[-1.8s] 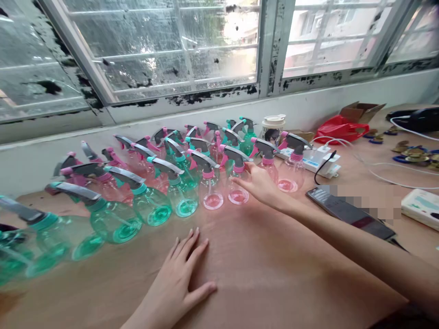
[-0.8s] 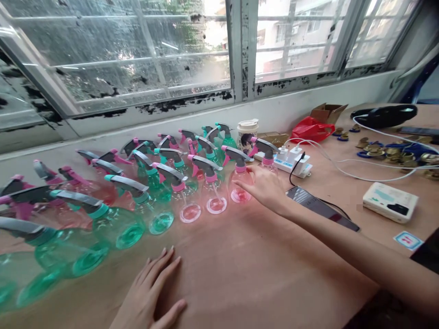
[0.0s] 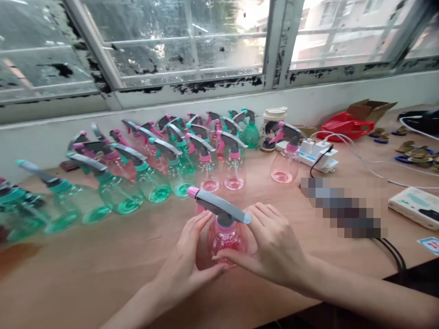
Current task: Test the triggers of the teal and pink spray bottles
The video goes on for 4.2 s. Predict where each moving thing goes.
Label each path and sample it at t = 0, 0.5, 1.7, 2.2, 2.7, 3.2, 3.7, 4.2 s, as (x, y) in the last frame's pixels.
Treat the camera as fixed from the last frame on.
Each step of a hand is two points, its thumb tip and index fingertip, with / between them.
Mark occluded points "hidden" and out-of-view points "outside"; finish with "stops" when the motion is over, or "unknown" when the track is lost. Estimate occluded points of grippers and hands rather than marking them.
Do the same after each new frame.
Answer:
pink spray bottle: (227, 234) (204, 258) (195, 207) stops
left hand: (226, 260)/(215, 215) (223, 280)/(213, 223) (203, 256)/(205, 227) (207, 256)/(205, 223) (209, 256)/(206, 225) (209, 257)/(207, 225) stops
right hand: (217, 256)/(235, 225) (177, 246)/(180, 226) (193, 202)/(195, 199) (195, 201)/(194, 200) (194, 202)/(197, 201) (194, 203)/(196, 198) (196, 201)/(199, 201) (196, 201)/(195, 197)

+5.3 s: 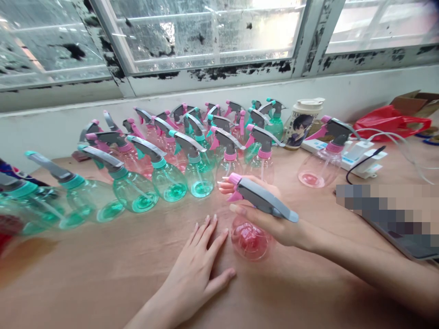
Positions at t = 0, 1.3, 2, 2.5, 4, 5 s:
pink spray bottle: (251, 225) (252, 227) (252, 227) (252, 227) (256, 231) (294, 166)
right hand: (233, 211)/(226, 188) (233, 207)/(247, 211) (234, 210)/(230, 201) (229, 212)/(236, 207) (245, 247)/(243, 192) (294, 170)/(302, 154)

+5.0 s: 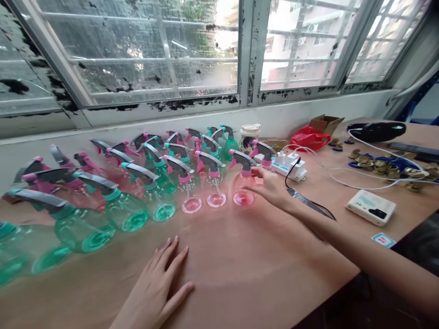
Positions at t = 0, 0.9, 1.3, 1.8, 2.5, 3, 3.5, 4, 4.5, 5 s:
pink spray bottle: (264, 162) (264, 169) (271, 168) (247, 226) (153, 296) (154, 277) (155, 268) (152, 268) (155, 267) (157, 267)
left hand: (188, 283)/(188, 249) (221, 258)/(224, 227) (229, 257)/(231, 227) (235, 263)/(227, 222) (169, 325)/(162, 266) (154, 297)/(156, 256) (156, 292)/(158, 258) (149, 279)/(150, 256) (149, 276)/(149, 254) (142, 273)/(147, 258)
right hand: (242, 187)/(247, 172) (264, 164)/(269, 157) (269, 156)/(269, 158) (239, 222)/(242, 212) (107, 320)/(106, 275) (156, 260)/(130, 256) (138, 254)/(147, 252) (134, 258)/(133, 245) (134, 260)/(129, 245) (137, 254)/(143, 255)

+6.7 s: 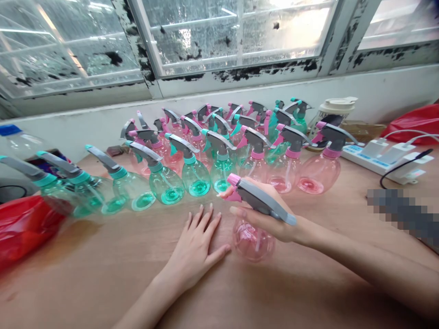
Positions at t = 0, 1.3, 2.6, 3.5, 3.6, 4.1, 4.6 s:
right hand: (231, 212)/(230, 204) (233, 213)/(222, 192) (231, 217)/(226, 197) (233, 214)/(230, 204) (232, 213)/(229, 206) (231, 219)/(227, 204) (229, 235)/(232, 203)

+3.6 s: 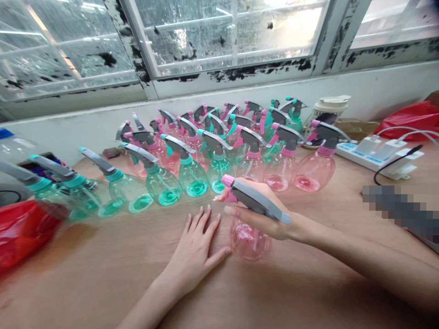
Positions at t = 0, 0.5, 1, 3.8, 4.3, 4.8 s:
pink spray bottle: (251, 228) (251, 229) (250, 229) (353, 163) stops
teal spray bottle: (48, 196) (48, 196) (48, 196) (48, 196) (46, 212) (60, 209)
left hand: (229, 249)/(221, 220) (229, 248)/(222, 219) (230, 249)/(221, 218) (113, 282)/(119, 260) (51, 214)/(39, 208) (69, 199)/(63, 193)
right hand: (228, 212)/(226, 206) (227, 219)/(224, 204) (225, 235)/(228, 203) (266, 233)/(265, 233) (147, 300)/(137, 284) (70, 278)/(40, 273)

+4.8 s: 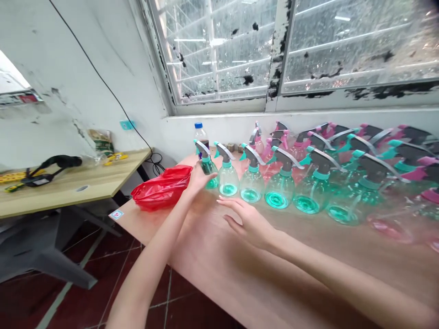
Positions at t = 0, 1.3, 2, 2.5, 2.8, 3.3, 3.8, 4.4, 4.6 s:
teal spray bottle: (208, 170) outside outside outside outside outside outside outside outside
left hand: (211, 165)/(208, 161) outside (390, 290)/(376, 254) (384, 283)/(384, 253) (388, 284)/(387, 255) (387, 284)/(387, 256) (389, 286)/(386, 255) (389, 286)/(382, 256) (389, 286)/(382, 256)
right hand: (227, 217)/(216, 205) outside/(423, 215) outside outside outside outside outside outside outside

